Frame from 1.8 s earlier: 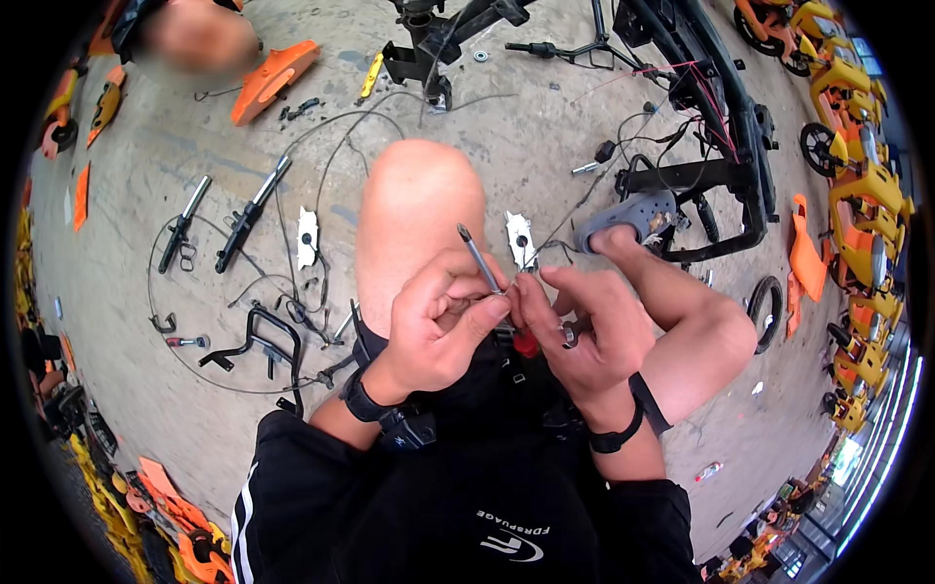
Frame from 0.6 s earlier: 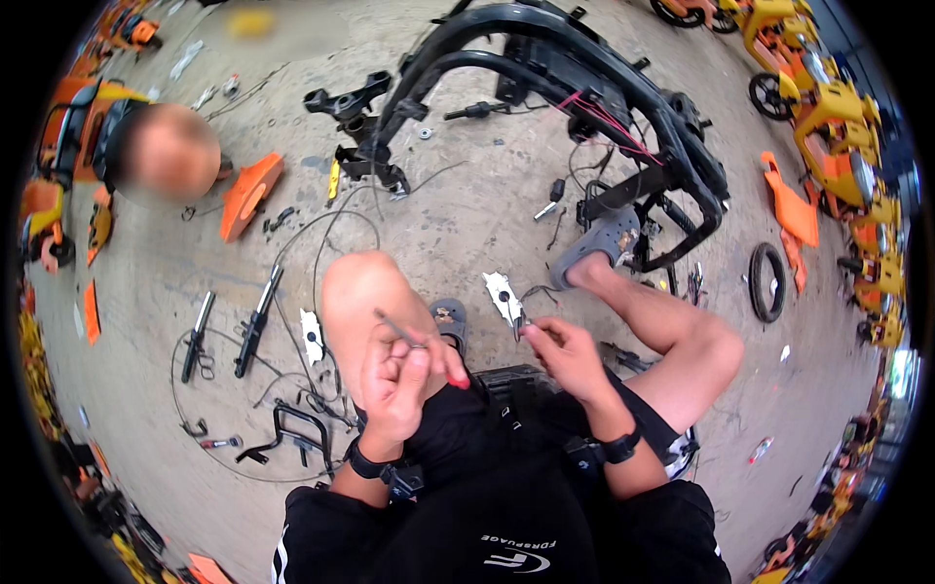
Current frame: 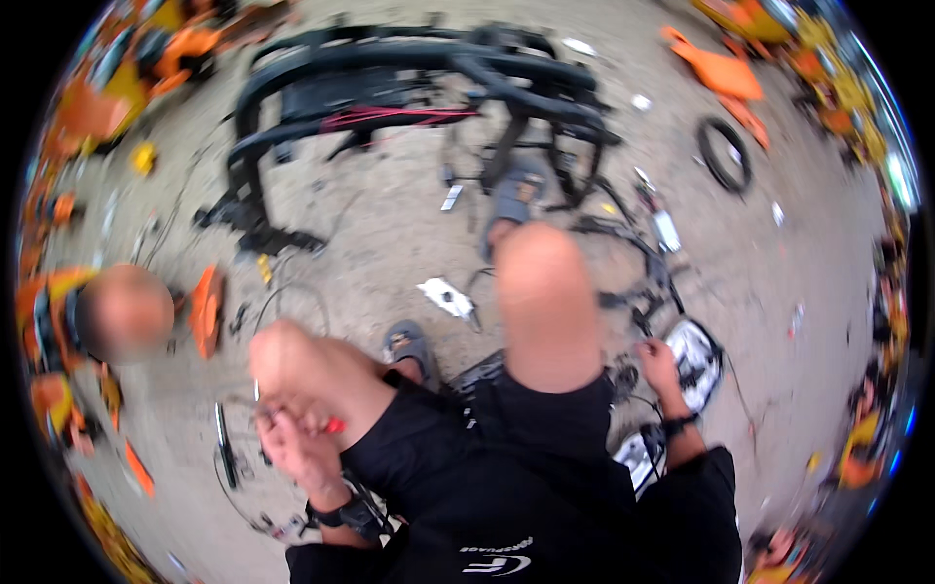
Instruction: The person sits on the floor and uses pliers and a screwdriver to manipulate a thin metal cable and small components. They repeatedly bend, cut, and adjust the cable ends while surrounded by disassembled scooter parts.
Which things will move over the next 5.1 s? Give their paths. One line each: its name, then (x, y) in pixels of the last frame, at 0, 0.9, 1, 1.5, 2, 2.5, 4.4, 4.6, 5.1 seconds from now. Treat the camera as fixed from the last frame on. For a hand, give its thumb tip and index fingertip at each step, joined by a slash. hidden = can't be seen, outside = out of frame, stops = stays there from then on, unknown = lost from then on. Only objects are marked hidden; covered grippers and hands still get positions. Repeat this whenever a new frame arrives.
red-handled screwdriver: (299, 416) (260, 400) (257, 399) (254, 405) (265, 415) (283, 419) (312, 400) (301, 401) (301, 399)
thin metal cable: hidden hidden hidden hidden hidden hidden (298, 315) (319, 315) (319, 307)
small silver wrench: (643, 339) (589, 403) (589, 404) (601, 405) hidden hidden hidden hidden hidden
black-handled adjustable wrench: hidden (560, 366) (560, 366) (560, 366) (554, 368) (594, 338) (370, 393) (346, 406) (349, 405)
left hand: (278, 412)/(275, 400) (232, 389)/(248, 390) (231, 386)/(247, 388) (230, 387)/(242, 385) (240, 401)/(248, 395) (254, 407)/(257, 389) (312, 401)/(307, 390) (306, 408)/(303, 397) (307, 408)/(305, 398)
right hand: (637, 345)/(641, 345) (570, 406)/(569, 406) (566, 409)/(565, 409) (571, 388)/(569, 385) (552, 375)/(559, 361) (588, 342)/(597, 331) (375, 405)/(366, 388) (347, 414)/(339, 398) (342, 391)/(348, 409)

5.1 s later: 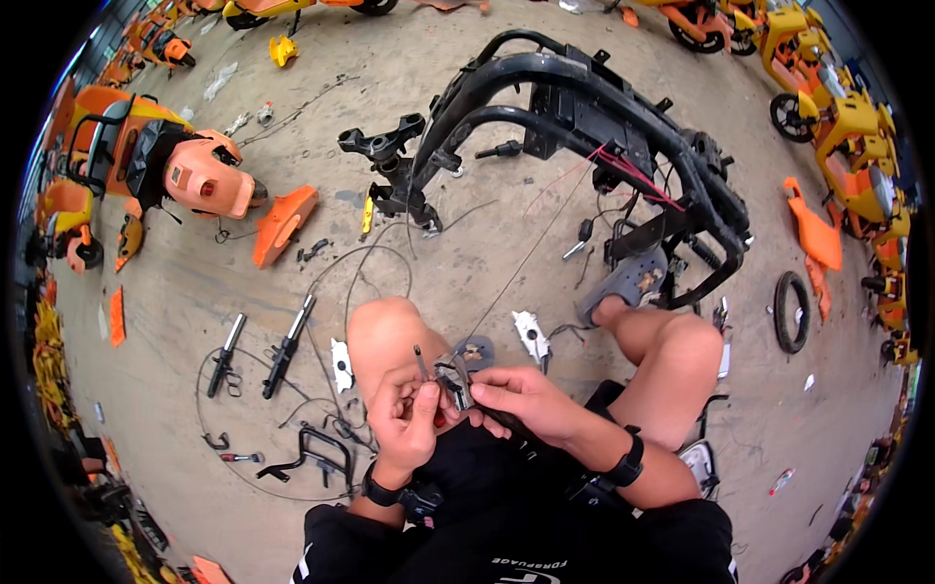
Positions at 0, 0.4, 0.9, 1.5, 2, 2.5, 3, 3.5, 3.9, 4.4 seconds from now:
red-handled screwdriver: (425, 375) (420, 382) (422, 392) (425, 391) (428, 388) (428, 385) (416, 393) (400, 390) (404, 394) (409, 393)
thin metal cable: (497, 301) (494, 307) (500, 321) (493, 331) (493, 320) (490, 320) (480, 324) (473, 318) (475, 329) (477, 329)
left hand: (431, 387)/(427, 375) (427, 393)/(421, 381) (426, 397)/(421, 386) (429, 394)/(427, 384) (432, 395)/(432, 383) (433, 394)/(431, 382) (426, 397)/(411, 382) (411, 394)/(405, 387) (414, 399)/(410, 392) (418, 400)/(412, 390)
right hand: (476, 387)/(467, 404) (464, 395)/(463, 419) (473, 386)/(467, 417) (483, 381)/(472, 417) (490, 379)/(472, 412) (488, 390)/(472, 417) (480, 393)/(460, 420) stops

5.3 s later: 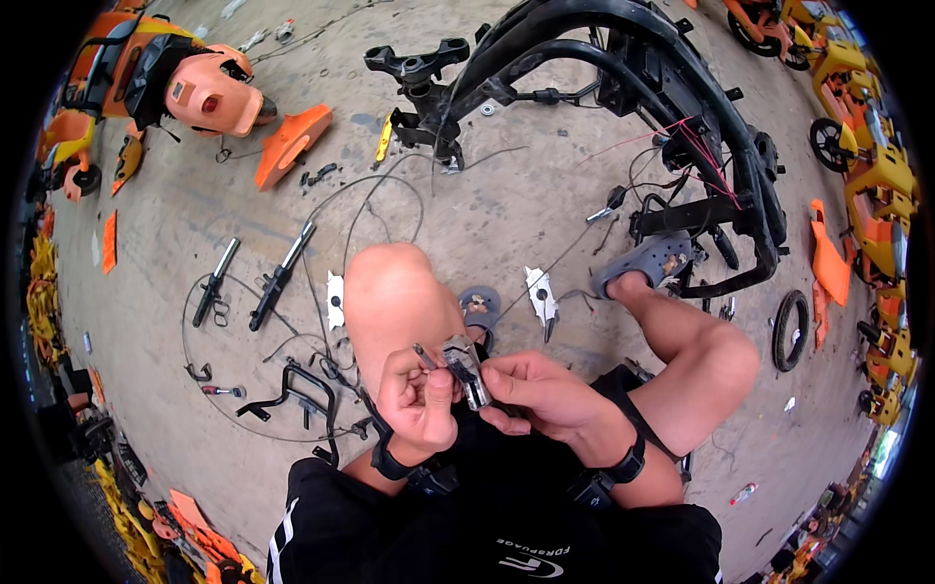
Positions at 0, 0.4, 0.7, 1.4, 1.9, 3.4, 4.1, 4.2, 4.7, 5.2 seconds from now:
red-handled screwdriver: (432, 366) (423, 363) (416, 360) (413, 358) (417, 357) (427, 359) (428, 348) (432, 348) (438, 347) (442, 350)
thin metal cable: (516, 301) (516, 292) (512, 289) (508, 287) (509, 290) (518, 286) (531, 283) stops
black-handled adjustable wrench: (478, 388) (478, 385) (467, 381) (483, 376) (497, 370) (505, 355) (506, 358) (509, 360) (539, 349) (566, 321)
left hand: (440, 372)/(431, 358) (433, 365)/(427, 356) (430, 362)/(423, 354) (433, 364)/(424, 361) (433, 359)/(423, 357) (440, 360)/(425, 359) (444, 354)/(430, 352) (445, 352)/(432, 351) (447, 353)/(438, 350) (452, 356)/(439, 355)
right hand: (486, 367)/(473, 403) (489, 359)/(463, 407) (481, 355)/(461, 409) (489, 344)/(473, 403) (500, 336)/(486, 391) (510, 327)/(486, 374) (518, 338)/(489, 373) (521, 334)/(488, 370) (549, 334)/(516, 357) (576, 311)/(565, 342)

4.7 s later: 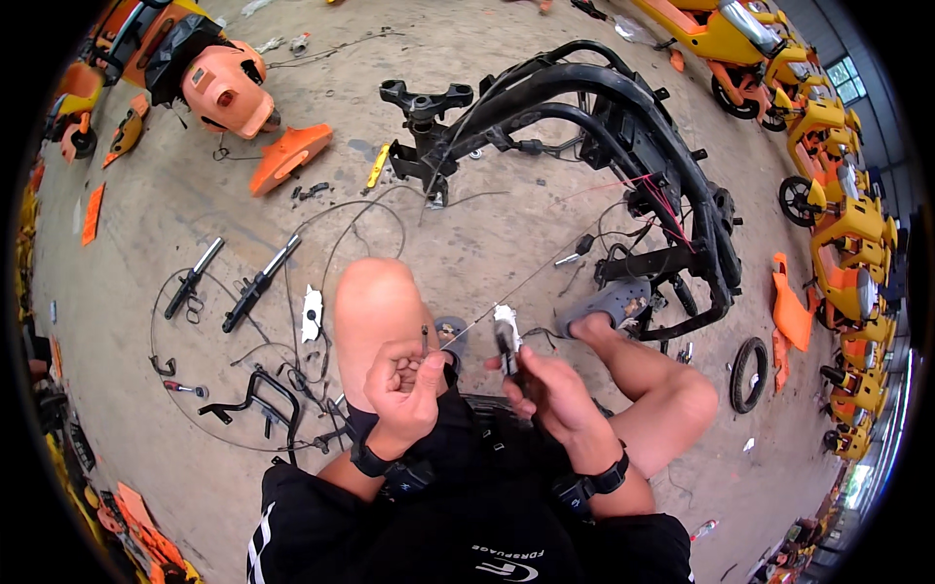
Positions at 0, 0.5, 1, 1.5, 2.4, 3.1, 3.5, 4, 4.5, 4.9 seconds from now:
red-handled screwdriver: (424, 350) (427, 353) (420, 356) (415, 355) (434, 366) (444, 370) stops
thin metal cable: (504, 301) (507, 300) (502, 301) (496, 301) (506, 311) (506, 322) (508, 318) (508, 310) (503, 320) (501, 321)
black-handled adjustable wrench: (511, 361) (537, 337) (537, 340) (538, 342) (548, 345) (549, 331) (543, 332) (544, 320) stops
left hand: (432, 356)/(423, 354) (436, 360)/(423, 358) (430, 358)/(415, 361) (427, 360)/(412, 359) (441, 370)/(428, 366) (456, 369)/(444, 366) stops
right hand: (522, 347)/(491, 367) (546, 328)/(535, 356) (548, 321)/(522, 345) (547, 326)/(515, 334) (561, 325)/(512, 344) (565, 317)/(517, 337) (556, 306)/(530, 343) (557, 302)/(520, 329) (560, 304)/(508, 318) (556, 313)/(508, 325)

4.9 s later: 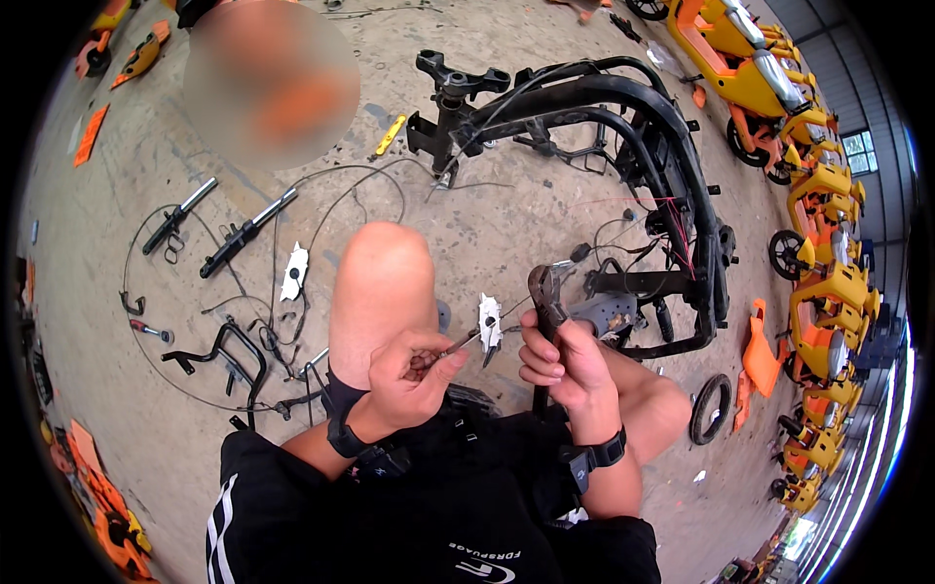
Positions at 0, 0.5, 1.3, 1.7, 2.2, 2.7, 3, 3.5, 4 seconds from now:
red-handled screwdriver: (447, 352) (443, 343) (447, 346) (447, 345) (447, 343) (446, 341) (441, 341) (427, 341) (417, 335)
thin metal cable: (511, 310) (509, 307) (508, 304) (508, 302) (509, 300) (507, 299) (507, 296) (497, 298) (495, 298)
black-handled adjustable wrench: (549, 317) (548, 318) (540, 324) (540, 324) (538, 322) (538, 322) (535, 322) (523, 324) (524, 327)
right hand: (565, 312)/(515, 316) (561, 309)/(517, 319) (560, 303)/(515, 336) (559, 303)/(516, 336) (556, 303)/(521, 339) (554, 302)/(515, 338) (551, 304)/(509, 337) (539, 306)/(497, 339) (540, 309)/(494, 341)

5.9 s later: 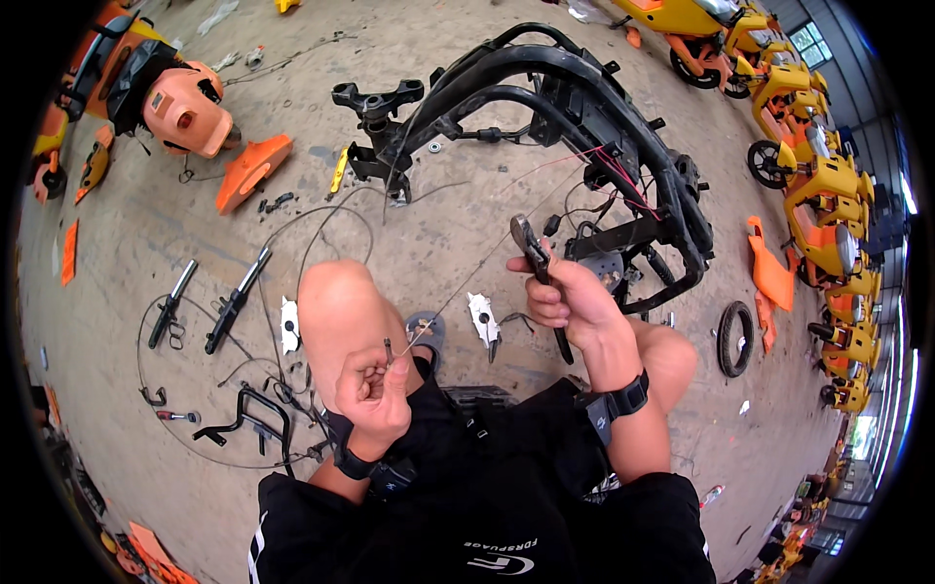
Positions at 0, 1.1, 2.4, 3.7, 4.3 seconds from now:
black-handled adjustable wrench: (541, 269) (534, 263) (553, 255) (571, 234) (549, 250)
right hand: (545, 243)/(508, 269) (545, 236)/(504, 260) (560, 228)/(528, 253) (579, 208)/(546, 225) (559, 221)/(522, 238)

